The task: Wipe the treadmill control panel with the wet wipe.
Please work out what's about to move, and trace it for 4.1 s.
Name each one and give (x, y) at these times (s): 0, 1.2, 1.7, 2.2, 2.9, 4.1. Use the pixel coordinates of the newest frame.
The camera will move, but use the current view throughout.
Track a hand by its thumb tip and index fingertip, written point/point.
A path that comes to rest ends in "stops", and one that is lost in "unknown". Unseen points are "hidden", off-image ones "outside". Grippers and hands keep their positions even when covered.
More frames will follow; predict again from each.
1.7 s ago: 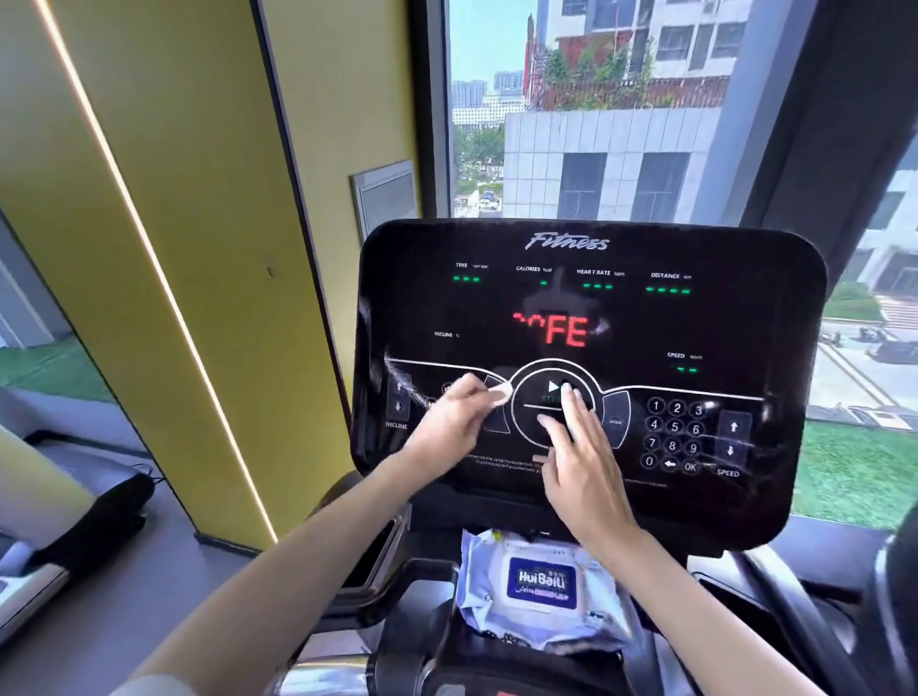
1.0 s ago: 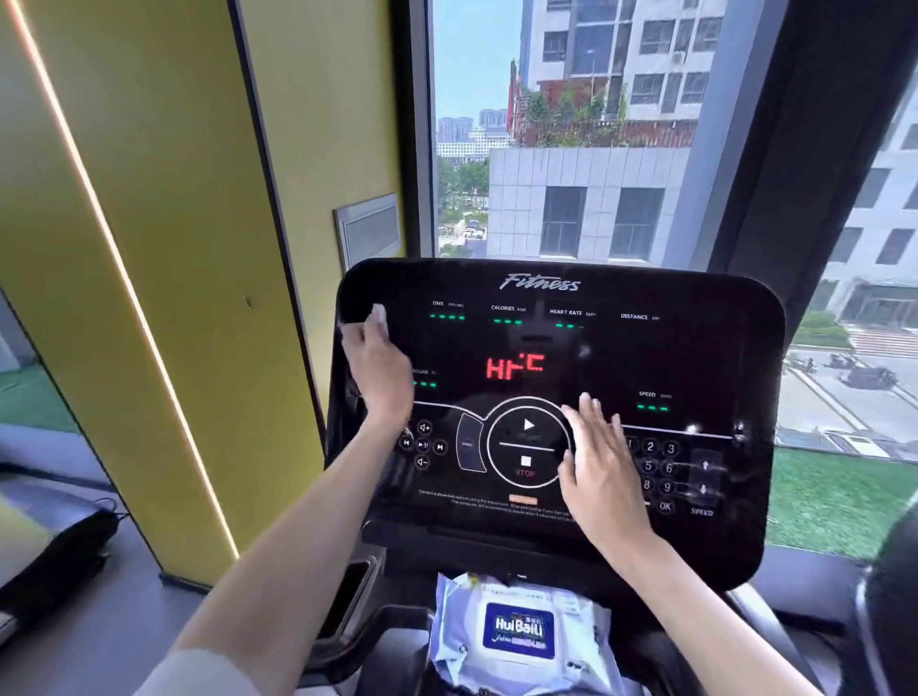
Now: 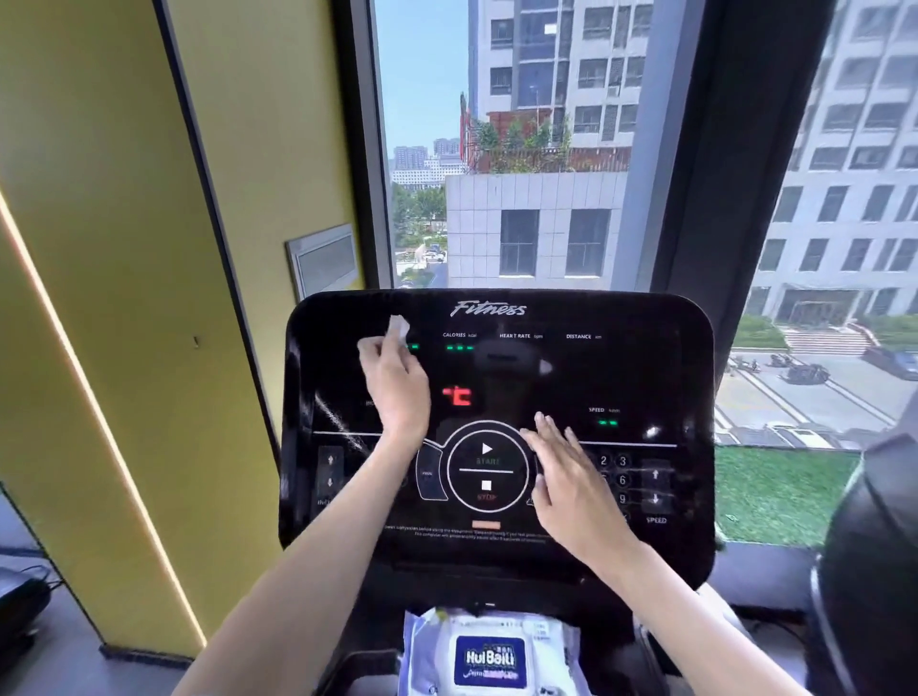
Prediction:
white wet wipe: (397, 330) (653, 452) (652, 361) (645, 427) (623, 522) (504, 484)
left hand: (402, 352)/(397, 318) (598, 442)/(642, 448) (648, 375)/(654, 379) (641, 454)/(648, 445) (634, 567)/(628, 558) (455, 495)/(508, 474)
right hand: (544, 475)/(526, 426) (671, 588)/(660, 556) (676, 600)/(664, 562) (686, 606)/(678, 569) (666, 647)/(660, 608) (562, 633)/(550, 592)

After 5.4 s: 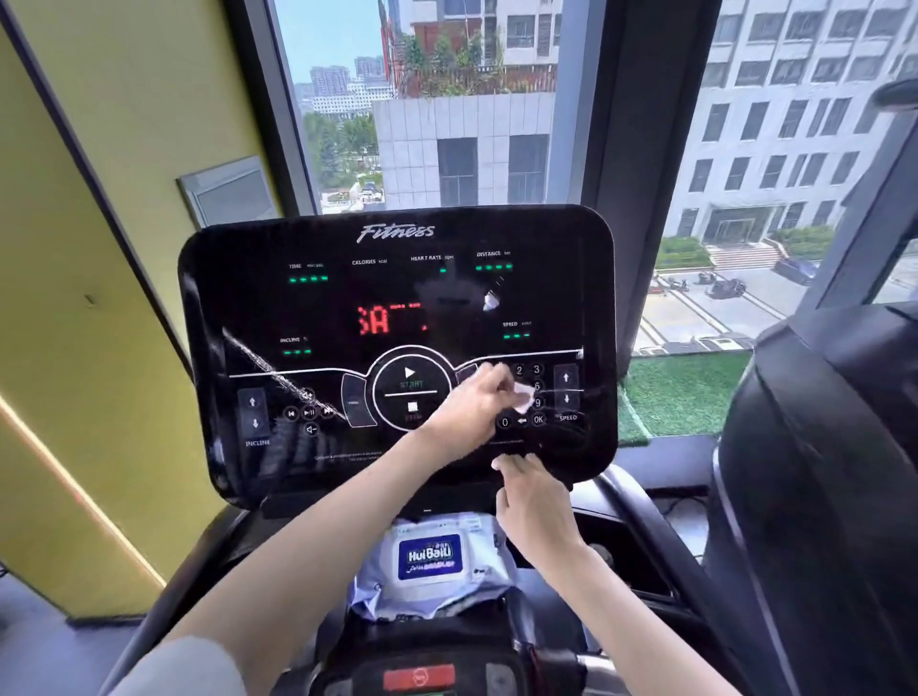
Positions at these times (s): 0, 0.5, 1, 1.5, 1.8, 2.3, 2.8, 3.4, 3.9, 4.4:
white wet wipe: (522, 397) (229, 320) (337, 305) (250, 315) (467, 311) (435, 329) (386, 301) (501, 318) (462, 286) (208, 288)
left hand: (481, 409)/(518, 399) (240, 304)/(232, 310) (327, 330)/(341, 300) (256, 325)/(256, 303) (453, 323)/(468, 305) (431, 344)/(433, 317) (391, 319)/(390, 292) (480, 353)/(503, 317) (439, 339)/(466, 290) (219, 319)/(219, 276)
right hand: (504, 496)/(495, 474) (498, 502)/(491, 477) (424, 489)/(411, 461) (423, 469)/(412, 446) (492, 439)/(479, 415) (528, 428)/(511, 405) (559, 424)/(544, 400) (574, 435)/(558, 411) (554, 434)/(536, 410) (503, 456)/(485, 427)

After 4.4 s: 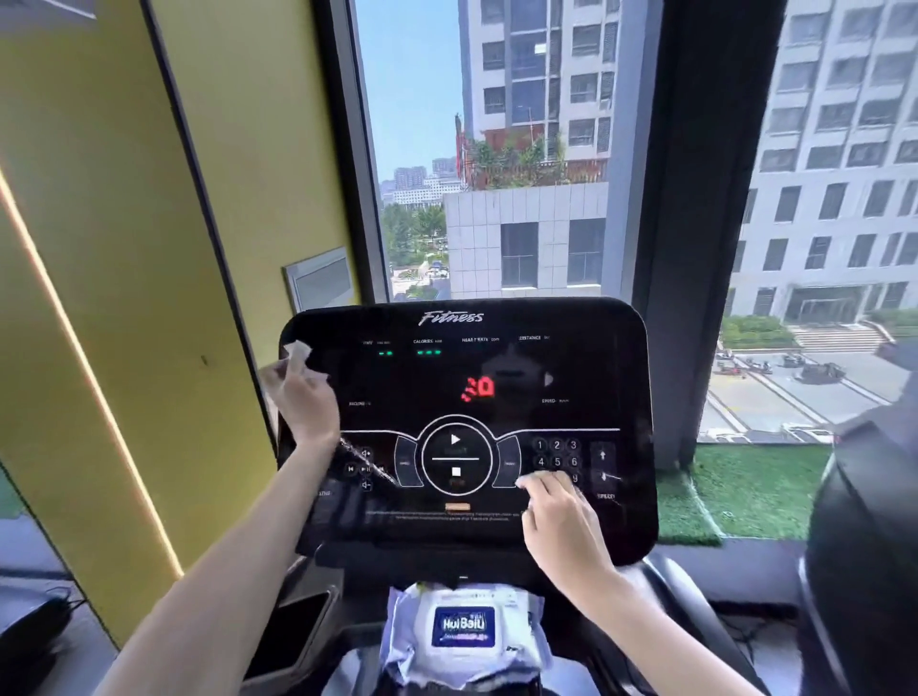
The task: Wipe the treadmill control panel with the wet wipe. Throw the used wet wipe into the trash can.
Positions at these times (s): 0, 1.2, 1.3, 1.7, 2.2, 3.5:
white wet wipe: (298, 359) (290, 504) (298, 510) (396, 544) outside hidden
left hand: (303, 384)/(308, 349) (262, 496)/(307, 509) (277, 500)/(322, 508) (379, 536)/(413, 513) outside unknown
right hand: (535, 527)/(518, 497) (360, 507)/(354, 490) (336, 509)/(334, 496) (400, 533)/(409, 536) outside unknown

